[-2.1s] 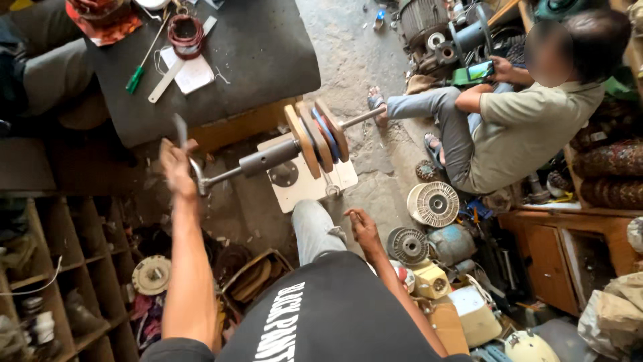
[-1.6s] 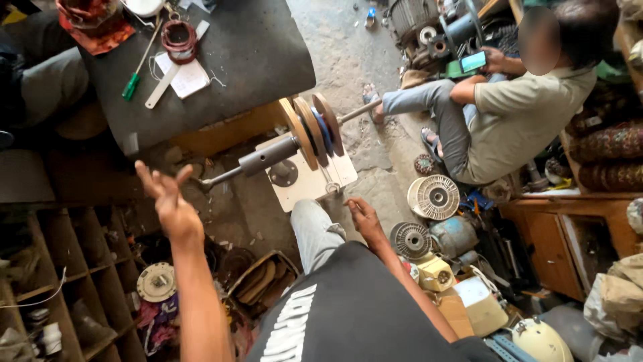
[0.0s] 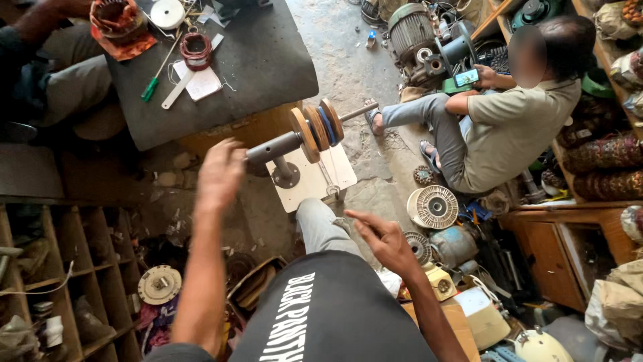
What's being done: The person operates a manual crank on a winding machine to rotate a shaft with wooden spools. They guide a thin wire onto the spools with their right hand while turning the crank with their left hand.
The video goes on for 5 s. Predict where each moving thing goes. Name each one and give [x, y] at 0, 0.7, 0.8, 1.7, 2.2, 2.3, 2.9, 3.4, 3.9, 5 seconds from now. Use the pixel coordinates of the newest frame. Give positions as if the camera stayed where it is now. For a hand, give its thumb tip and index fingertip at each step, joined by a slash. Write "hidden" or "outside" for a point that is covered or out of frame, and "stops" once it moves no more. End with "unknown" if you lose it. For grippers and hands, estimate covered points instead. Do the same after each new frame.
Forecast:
metal crank handle: [205, 178] [218, 164] [218, 167] [217, 183] [216, 185] [215, 191] [206, 210] [182, 200] [202, 164] [226, 203]
wooden spools on shaft: [316, 129] [327, 130] [325, 128] [323, 135] [325, 138] [324, 140] [320, 134] [319, 131] [321, 138] [325, 135]
left hand: [239, 154]/[236, 148] [317, 167]/[334, 153] [311, 157]/[328, 144] [301, 149]/[317, 135] [221, 171]/[231, 183] [216, 184]/[234, 190] [197, 228]/[192, 205] [180, 202]/[200, 195] [190, 145]/[193, 141] [220, 206]/[222, 194]
right hand: [355, 223]/[346, 208] [328, 238]/[322, 225] [341, 232]/[339, 227] [340, 203]/[333, 180] [334, 186]/[325, 166] [332, 187]/[324, 169] [344, 195]/[340, 184] [343, 197]/[337, 186] [344, 200]/[343, 197] [346, 198]/[344, 197]

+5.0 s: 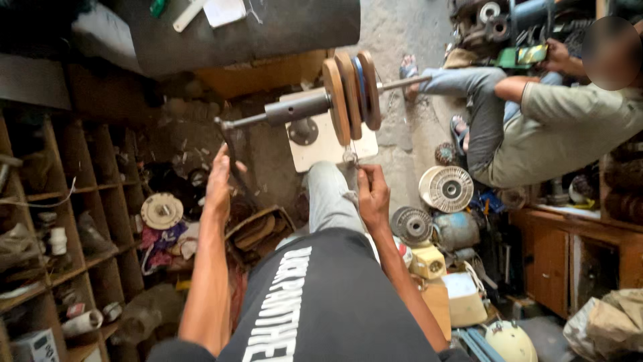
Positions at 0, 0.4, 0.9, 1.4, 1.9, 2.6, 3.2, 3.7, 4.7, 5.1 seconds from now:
metal crank handle: [231, 156] [210, 101] [199, 149] [224, 148] [214, 131] [220, 136] [220, 124] [212, 114] [219, 157] [212, 105]
left hand: [225, 158]/[228, 145] [194, 99]/[194, 86] [195, 147]/[177, 117] [219, 157]/[213, 141] [214, 122]/[208, 112] [221, 143]/[215, 131] [222, 114]/[230, 116] [194, 103]/[194, 95] [213, 169]/[214, 150] [198, 87]/[195, 72]
right hand: [361, 173]/[360, 171] [359, 176]/[357, 174] [359, 174]/[357, 176] [355, 176]/[352, 176] [354, 172]/[353, 173] [354, 179]/[352, 178] [355, 177]/[352, 177] [353, 181]/[349, 182] stops

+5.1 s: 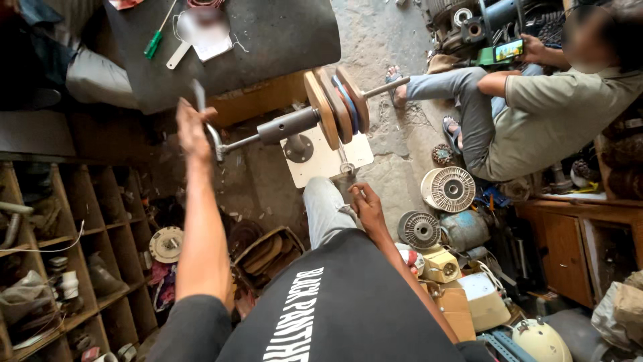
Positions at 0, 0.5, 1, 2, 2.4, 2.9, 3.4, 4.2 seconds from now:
metal crank handle: [209, 126] [185, 152] [221, 157] [192, 169] [214, 155] [186, 129] [207, 180] [214, 185]
left hand: [194, 110]/[190, 96] [180, 158]/[157, 136] [218, 166]/[224, 157] [178, 176]/[171, 154] [215, 157]/[218, 151] [166, 129]/[147, 108] [195, 181]/[195, 157] [200, 197]/[214, 182]

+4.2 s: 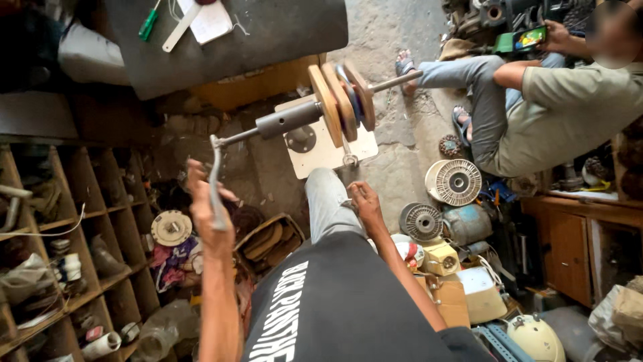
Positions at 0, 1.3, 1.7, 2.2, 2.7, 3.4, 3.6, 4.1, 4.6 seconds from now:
metal crank handle: [215, 179] [218, 151] [205, 173] [216, 144] [193, 131] [180, 139] [208, 131] [195, 165] [221, 158]
wooden spools on shaft: [342, 101] [342, 110] [342, 112] [339, 103] [331, 111] [336, 107] [337, 110] [338, 108] [348, 115]
left hand: [201, 190]/[216, 176] [213, 131]/[205, 124] [191, 183]/[193, 168] [215, 136]/[215, 128] [182, 133]/[156, 117] [170, 144]/[155, 120] [189, 116]/[186, 106] [180, 178]/[166, 151] [219, 156]/[216, 145]

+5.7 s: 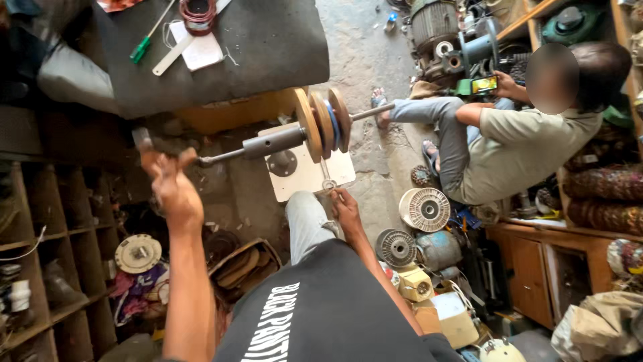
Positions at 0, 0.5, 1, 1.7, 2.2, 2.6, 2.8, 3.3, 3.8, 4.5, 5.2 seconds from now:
metal crank handle: [173, 156] [214, 173] [204, 143] [190, 136] [217, 171] [199, 136] [212, 157] [185, 144] [210, 194] [216, 189] [213, 178]
wooden spools on shaft: [323, 123] [328, 126] [328, 130] [327, 121] [330, 110] [330, 122] [330, 120] [320, 124] [327, 129] [331, 125] [325, 129]
left hand: [163, 161]/[147, 140] [209, 176]/[207, 164] [193, 138]/[178, 127] [173, 131]/[160, 114] [205, 175]/[209, 163] [184, 131]/[179, 118] [206, 153]/[213, 149] [168, 142]/[159, 122] [201, 192]/[198, 173] [205, 182]/[204, 167] [210, 177]/[211, 169]

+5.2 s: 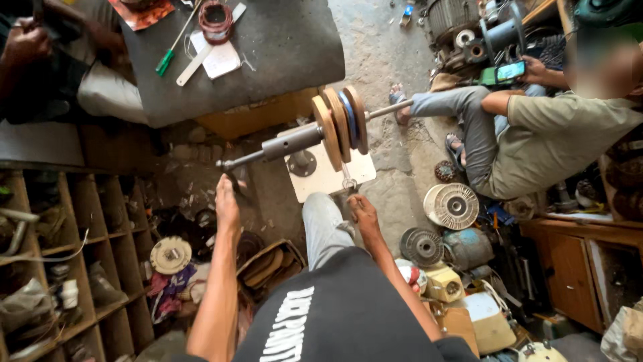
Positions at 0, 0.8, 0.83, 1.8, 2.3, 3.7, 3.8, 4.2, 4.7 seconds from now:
metal crank handle: [230, 179] [233, 183] [230, 181] [200, 176] [231, 170] [222, 137] [225, 149] [200, 165] [234, 180]
wooden spools on shaft: [340, 125] [342, 122] [340, 119] [337, 118] [346, 126] [343, 114] [346, 108] [336, 121] [343, 119]
left hand: [227, 178]/[228, 170] [230, 185]/[233, 175] [227, 189]/[230, 178] [191, 179]/[189, 158] [228, 166]/[240, 164] [207, 127]/[201, 120] [215, 138]/[220, 132] [198, 168]/[189, 148] [225, 176]/[226, 169]

